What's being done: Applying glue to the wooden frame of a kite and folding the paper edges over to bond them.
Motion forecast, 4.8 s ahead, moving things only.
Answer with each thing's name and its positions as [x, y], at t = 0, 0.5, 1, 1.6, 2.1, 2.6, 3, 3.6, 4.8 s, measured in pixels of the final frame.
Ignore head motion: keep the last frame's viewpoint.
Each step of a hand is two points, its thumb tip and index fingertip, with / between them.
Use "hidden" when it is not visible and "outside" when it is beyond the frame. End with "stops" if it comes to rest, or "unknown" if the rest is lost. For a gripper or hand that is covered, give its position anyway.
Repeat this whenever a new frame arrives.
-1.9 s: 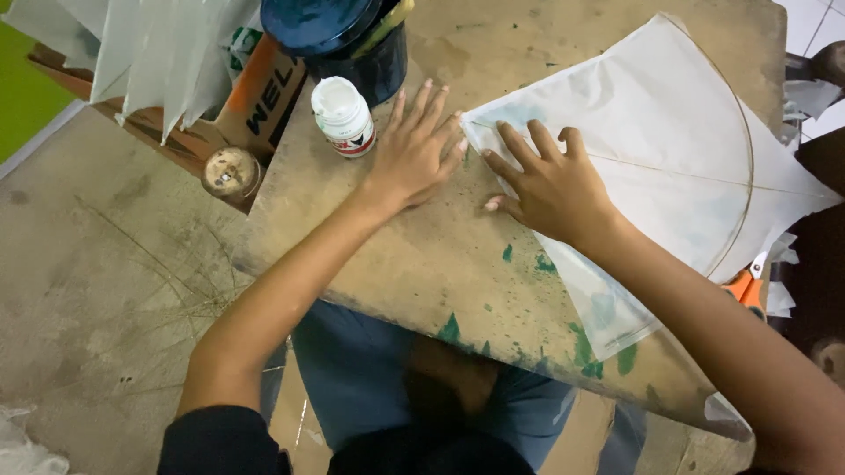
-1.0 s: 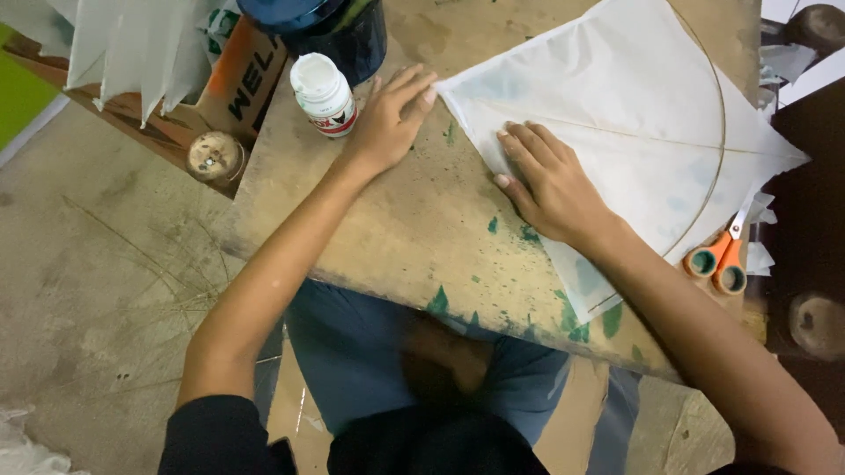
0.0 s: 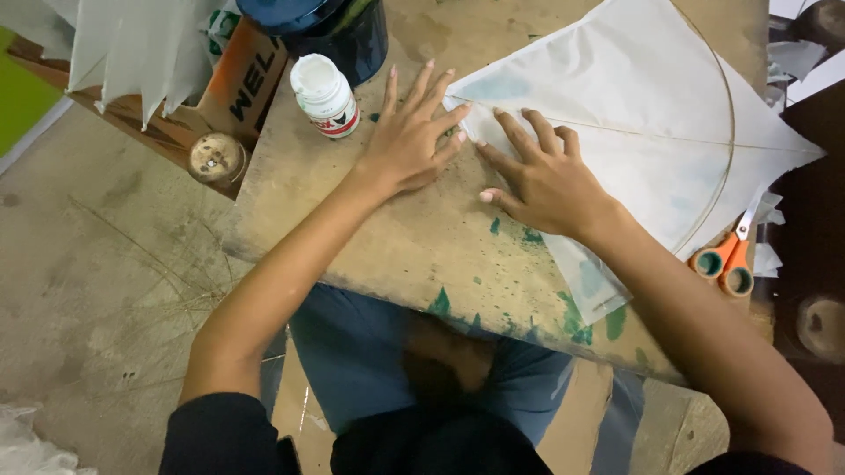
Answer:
small white glue jar with red label: [326, 98] [326, 98] [326, 98] [326, 98] [324, 94] [384, 124] [411, 135] stops
left hand: [465, 133]/[472, 105] [465, 125]/[472, 102] [453, 124]/[464, 92] [303, 109]/[307, 73] [317, 112]/[305, 68] [381, 99]/[404, 98] [403, 104]/[429, 111] stops
right hand: [479, 198]/[478, 146] [511, 209]/[509, 148] [518, 194]/[515, 136] [375, 131]/[344, 72] [362, 130]/[333, 87] [410, 189]/[400, 161] [446, 195]/[427, 152] [416, 208]/[409, 186] [432, 197]/[412, 168]

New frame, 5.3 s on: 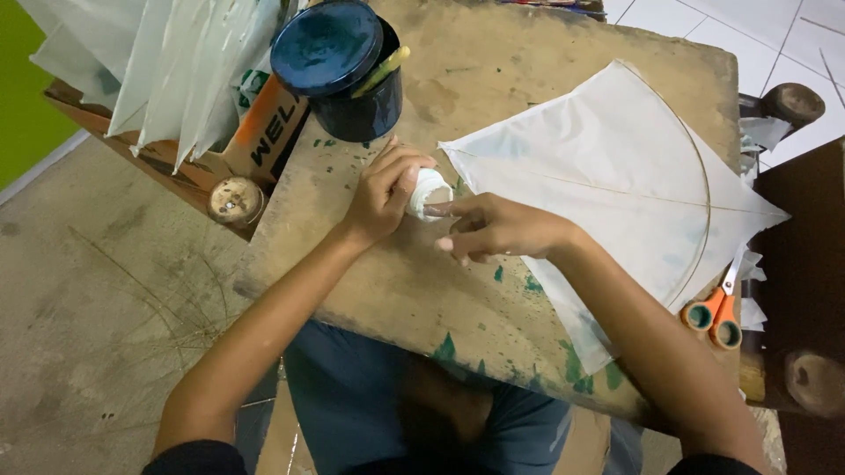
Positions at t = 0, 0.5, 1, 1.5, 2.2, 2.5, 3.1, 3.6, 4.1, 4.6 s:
small white glue jar with red label: [422, 193] [369, 173] stops
left hand: [412, 166]/[433, 167] [325, 147]/[334, 109] [463, 210]/[482, 192] [462, 219]/[481, 187] [465, 206]/[474, 176] [455, 184]/[468, 160] [479, 237]/[487, 205] [475, 228]/[486, 206] [485, 219]/[492, 190] [467, 232]/[507, 208]
right hand: [442, 249]/[419, 220] [521, 213]/[503, 182] [501, 253]/[500, 222] [494, 264]/[495, 224] [545, 295]/[542, 245] [533, 284]/[532, 245] [501, 291]/[505, 240] [523, 320]/[529, 278] [521, 281]/[524, 239] [547, 272]/[516, 246]

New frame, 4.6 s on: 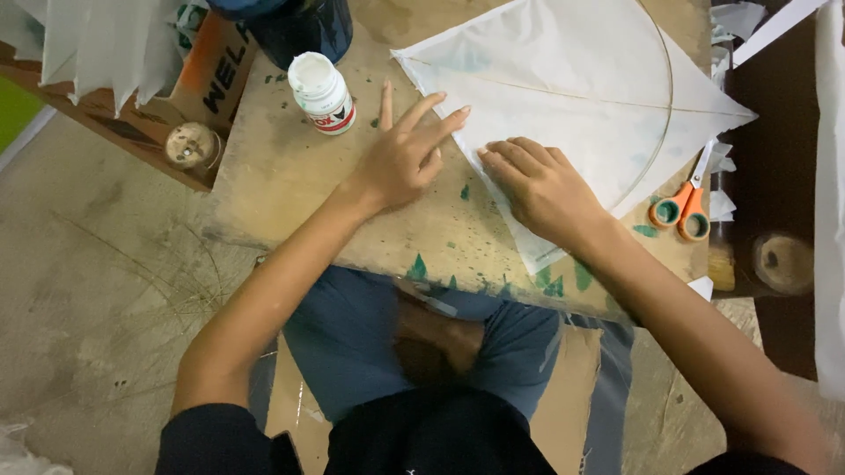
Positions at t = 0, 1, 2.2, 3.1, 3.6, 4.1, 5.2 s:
small white glue jar with red label: [322, 94] [322, 94] [322, 94] [364, 111] [368, 120] [369, 126] [328, 97]
left hand: [433, 147]/[469, 114] [447, 148]/[467, 109] [269, 91]/[268, 57] [337, 91]/[369, 86] [351, 105]/[375, 93] [353, 112]/[375, 97] [285, 71]/[311, 34]
right hand: [517, 179]/[482, 154] [561, 209]/[509, 175] [365, 84]/[330, 57] [389, 162]/[365, 135] [393, 172]/[373, 147] [393, 165]/[380, 140] [412, 143]/[384, 89]

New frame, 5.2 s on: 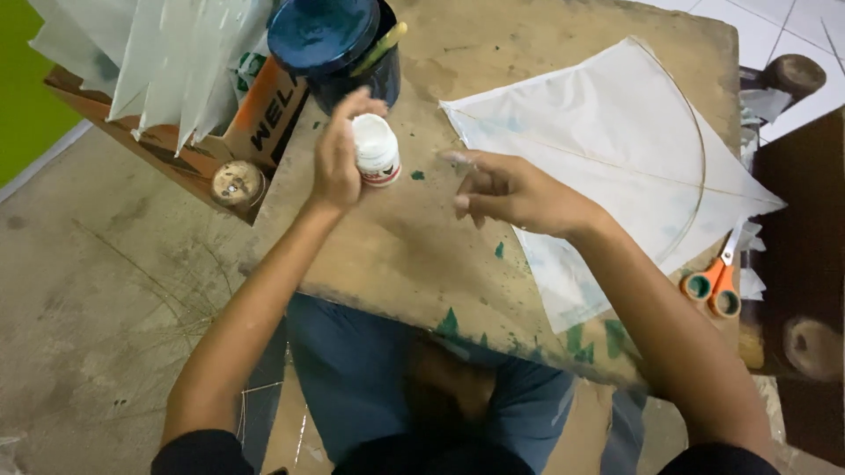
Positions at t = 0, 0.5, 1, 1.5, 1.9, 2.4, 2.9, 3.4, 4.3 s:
white paper kite with bamboo frame: [607, 166] [607, 166] [607, 166] [607, 166] [607, 166] [589, 150] [574, 134] [575, 132] [568, 134]
left hand: [344, 129]/[370, 96] [444, 201]/[460, 191] [487, 243]/[515, 212] [492, 238]/[508, 210] [496, 234]/[506, 210] [498, 214]/[503, 183] [484, 208]/[499, 175] [485, 225]/[527, 188] [483, 218]/[523, 184]
right hand: [461, 207]/[438, 154] [547, 246]/[527, 213] [527, 295]/[532, 257] [528, 311]/[536, 273] [549, 363]/[557, 321] [551, 261]/[556, 211] [559, 244]/[555, 201] [529, 297]/[529, 243] [524, 302]/[526, 245]

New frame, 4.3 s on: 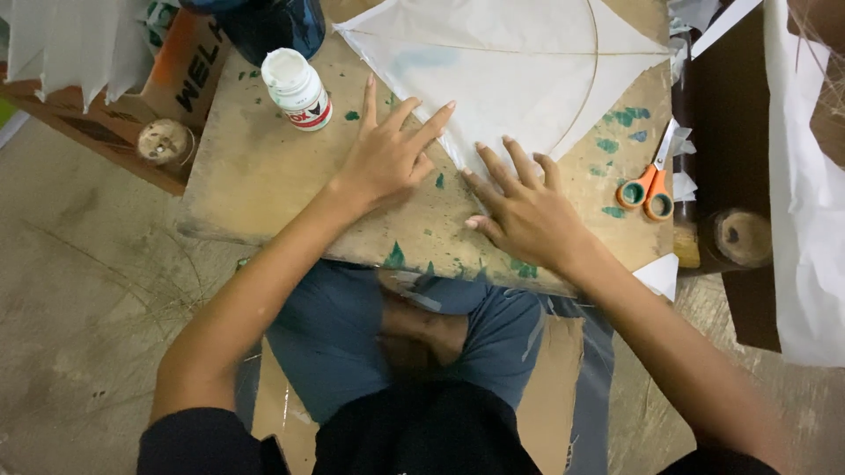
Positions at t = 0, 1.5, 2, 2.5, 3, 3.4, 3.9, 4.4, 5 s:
left hand: [421, 149]/[453, 106] [425, 152]/[451, 115] [453, 136]/[456, 140] [479, 144]/[488, 145] [470, 140]/[498, 126] [490, 158]/[507, 142] [499, 156]/[499, 148] [496, 156]/[506, 143] [491, 155]/[503, 141]
right hand: [464, 224]/[463, 170] [495, 232]/[486, 184] [505, 198]/[501, 160] [555, 193]/[546, 157] [552, 189]/[548, 154] [569, 186]/[567, 156] [584, 196]/[580, 164] [587, 191]/[580, 162] [591, 189]/[580, 160]

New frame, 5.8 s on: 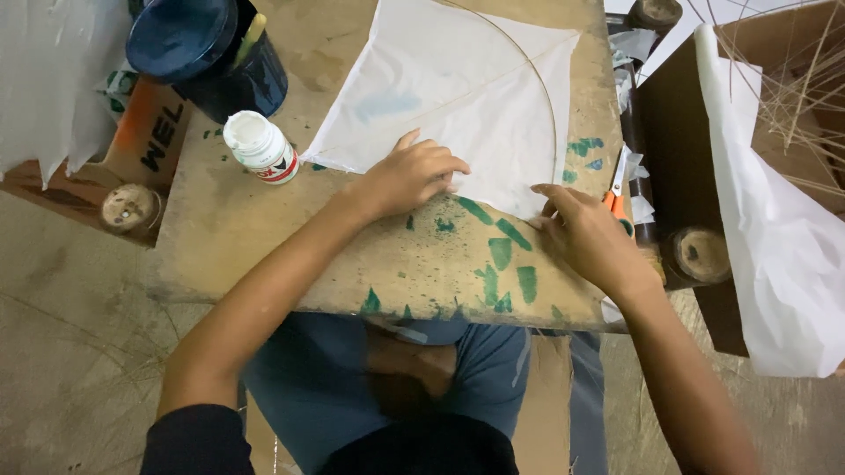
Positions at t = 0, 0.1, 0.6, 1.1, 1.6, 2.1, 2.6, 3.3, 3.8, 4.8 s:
left hand: [453, 187]/[464, 175] [453, 185]/[464, 173] [454, 186]/[470, 173] [440, 189]/[456, 178] [439, 186]/[454, 176] [440, 186]/[461, 171] [436, 184]/[457, 168] [430, 183]/[448, 168] [431, 184]/[448, 171] [369, 189]/[379, 177]
right hand: [550, 225]/[536, 191] [552, 223]/[537, 191] [560, 219]/[544, 188] [558, 216]/[542, 188] [561, 209]/[546, 185] [526, 211]/[512, 180] [527, 206]/[516, 184] [531, 204]/[519, 173] [496, 194]/[500, 160] [431, 193]/[419, 163]

